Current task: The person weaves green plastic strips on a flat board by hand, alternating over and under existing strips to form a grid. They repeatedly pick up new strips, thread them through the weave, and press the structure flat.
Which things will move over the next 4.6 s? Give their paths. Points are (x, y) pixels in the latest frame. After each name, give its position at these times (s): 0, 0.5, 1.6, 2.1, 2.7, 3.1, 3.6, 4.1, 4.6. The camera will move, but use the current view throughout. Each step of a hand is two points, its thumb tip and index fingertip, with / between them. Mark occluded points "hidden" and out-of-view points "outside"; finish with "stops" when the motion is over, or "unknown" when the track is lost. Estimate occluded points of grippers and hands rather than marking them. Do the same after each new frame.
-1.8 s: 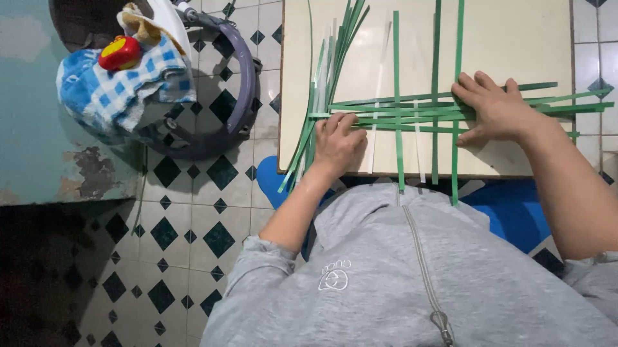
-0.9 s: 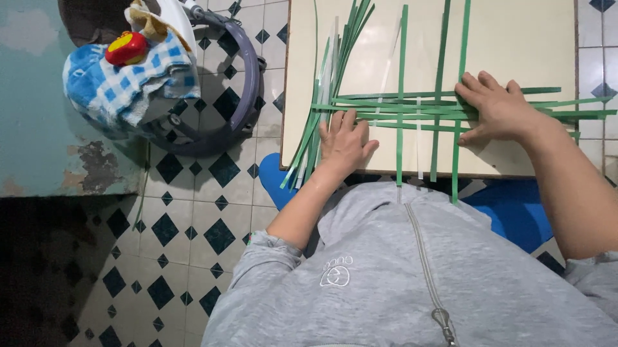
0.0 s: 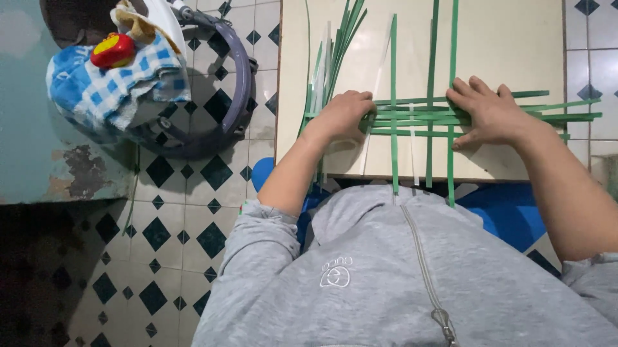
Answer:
left hand: (359, 142)/(372, 115) (366, 142)/(371, 118) (391, 120)/(394, 114) (422, 180)/(445, 151) (421, 190)/(447, 159) (421, 191)/(447, 159) (421, 193)/(449, 154) (422, 205)/(453, 169) (422, 202)/(454, 170)
right hand: (455, 148)/(446, 91) (455, 148)/(446, 90) (455, 149)/(445, 92) (454, 149)/(447, 93) (462, 145)/(450, 97) (458, 140)/(451, 98) (442, 178)/(454, 170) (448, 172)/(455, 156) (463, 134)/(466, 133)

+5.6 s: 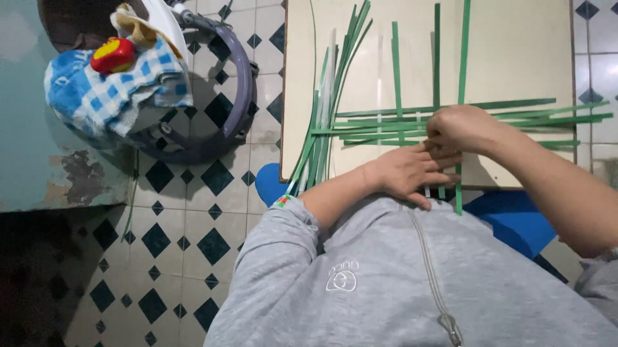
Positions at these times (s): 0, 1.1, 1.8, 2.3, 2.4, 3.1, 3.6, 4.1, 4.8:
right hand: (432, 140)/(439, 141) (433, 139)/(436, 132) (464, 111)/(468, 90) (385, 116)/(388, 88) (384, 123)/(394, 90) (469, 77)/(476, 70) (464, 90)/(473, 90) (461, 89)/(469, 81) (456, 96)/(464, 85)

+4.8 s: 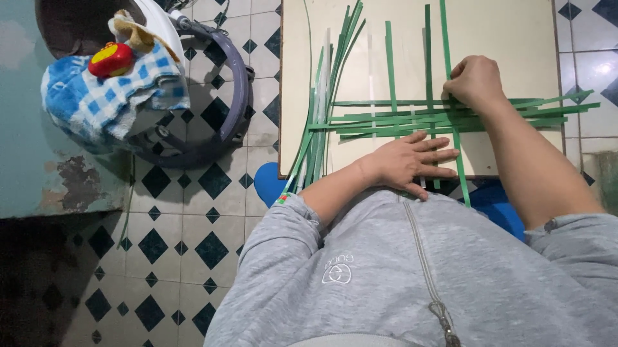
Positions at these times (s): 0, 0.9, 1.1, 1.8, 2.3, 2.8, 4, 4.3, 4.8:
long green plastic strip: (451, 94) (454, 95) (453, 95) (437, 102) (417, 81) stops
long white plastic strip: hidden hidden hidden (321, 99) (321, 99) (319, 101) (321, 96) (324, 56) (316, 62)
left hand: (427, 200)/(456, 174) (412, 132)/(406, 108) (412, 132)/(406, 109) (432, 139)/(418, 105) (418, 138)/(409, 139) (413, 139)/(401, 147) (427, 136)/(412, 107) (418, 139)/(416, 114) (429, 142)/(416, 117)
right hand: (446, 93)/(452, 83) (442, 133)/(437, 104) (441, 132)/(438, 104) (445, 132)/(441, 102) (322, 114)/(329, 112) (323, 113)/(320, 109) (320, 39)/(337, 43) (329, 52)/(332, 48) (308, 19)/(313, 21)

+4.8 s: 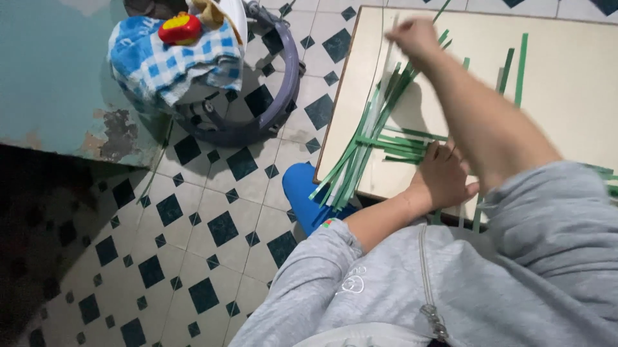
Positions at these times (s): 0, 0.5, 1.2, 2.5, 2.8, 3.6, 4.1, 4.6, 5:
long green plastic strip: (518, 104) (518, 104) (518, 104) (518, 104) (518, 104) (521, 156) (505, 153) (503, 152) (503, 145)
long white plastic strip: (382, 77) (461, 99) (599, 138) (610, 144) (617, 159) (558, 286) (559, 288) (558, 285) (529, 219)
left hand: (479, 185)/(471, 155) (479, 188)/(474, 149) (474, 179)/(478, 148) (474, 180)/(477, 149) (474, 180)/(477, 148) (473, 181)/(475, 151) (480, 184)/(476, 150) (468, 226)/(496, 198) (462, 221)/(481, 198)
right hand: (387, 34)/(391, 36) (515, 75)/(508, 71) (534, 137)/(530, 133) (514, 141)/(514, 140) (544, 150)/(542, 146) (482, 218)/(494, 195) (479, 213)/(492, 193) (482, 217)/(495, 194) (465, 185)/(457, 176)

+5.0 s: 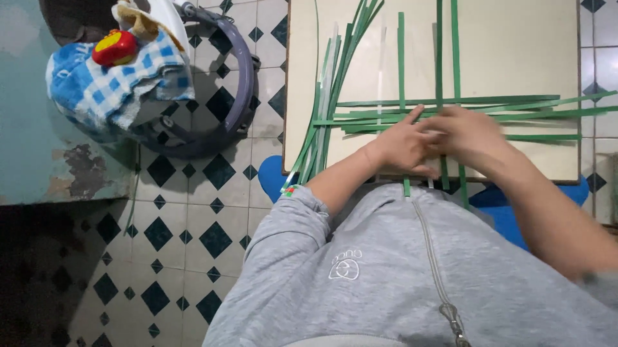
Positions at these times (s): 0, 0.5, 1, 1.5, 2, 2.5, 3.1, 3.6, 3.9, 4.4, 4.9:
long white plastic strip: (500, 164) (449, 89) (499, 84) (548, 78) (544, 73) (518, 70) (523, 65) (516, 62) (506, 61) (502, 70) (471, 67)
left hand: (436, 179)/(451, 151) (438, 179)/(457, 148) (438, 182)/(463, 148) (437, 181)/(461, 147) (439, 181)/(460, 149) (437, 180)/(461, 147) (437, 180)/(462, 147) (437, 179)/(462, 148) (438, 179)/(463, 147) (439, 181)/(462, 149) (434, 178)/(458, 148)
right hand: (431, 143)/(422, 136) (382, 135)/(384, 133) (497, 24)/(490, 18) (462, 80)/(455, 79) (449, 95)/(442, 80) (423, 74)/(419, 66) (423, 66)/(422, 52) (436, 76)/(431, 81) (409, 87)/(408, 85) (413, 84)/(413, 83) (376, 85)/(378, 84)

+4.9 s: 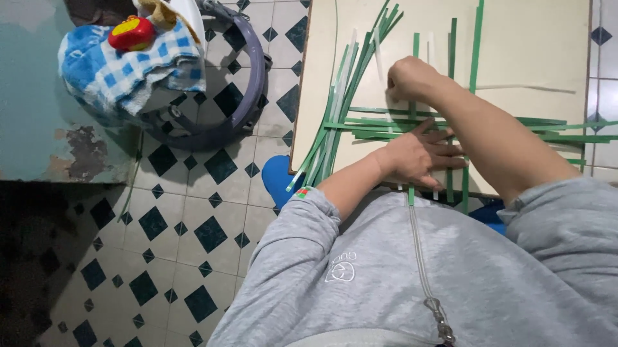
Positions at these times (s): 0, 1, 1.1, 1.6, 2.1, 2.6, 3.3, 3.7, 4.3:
long white plastic strip: (488, 86) (481, 84) (481, 84) (481, 84) (481, 84) (482, 87) (472, 100) (456, 103) (448, 107)
left hand: (441, 191)/(467, 163) (443, 191)/(470, 162) (442, 192)/(468, 164) (443, 190)/(471, 162) (443, 190)/(466, 164) (446, 195)/(473, 162) (446, 192)/(472, 163) (446, 192)/(471, 165) (457, 204)/(446, 172)
right hand: (391, 95)/(394, 95) (377, 42)/(373, 45) (363, 46)/(361, 48) (412, 37)/(406, 38) (396, 58)/(425, 14) (387, 96)/(392, 95) (494, 97)/(490, 100) (473, 97)/(474, 91) (416, 107)/(422, 99)

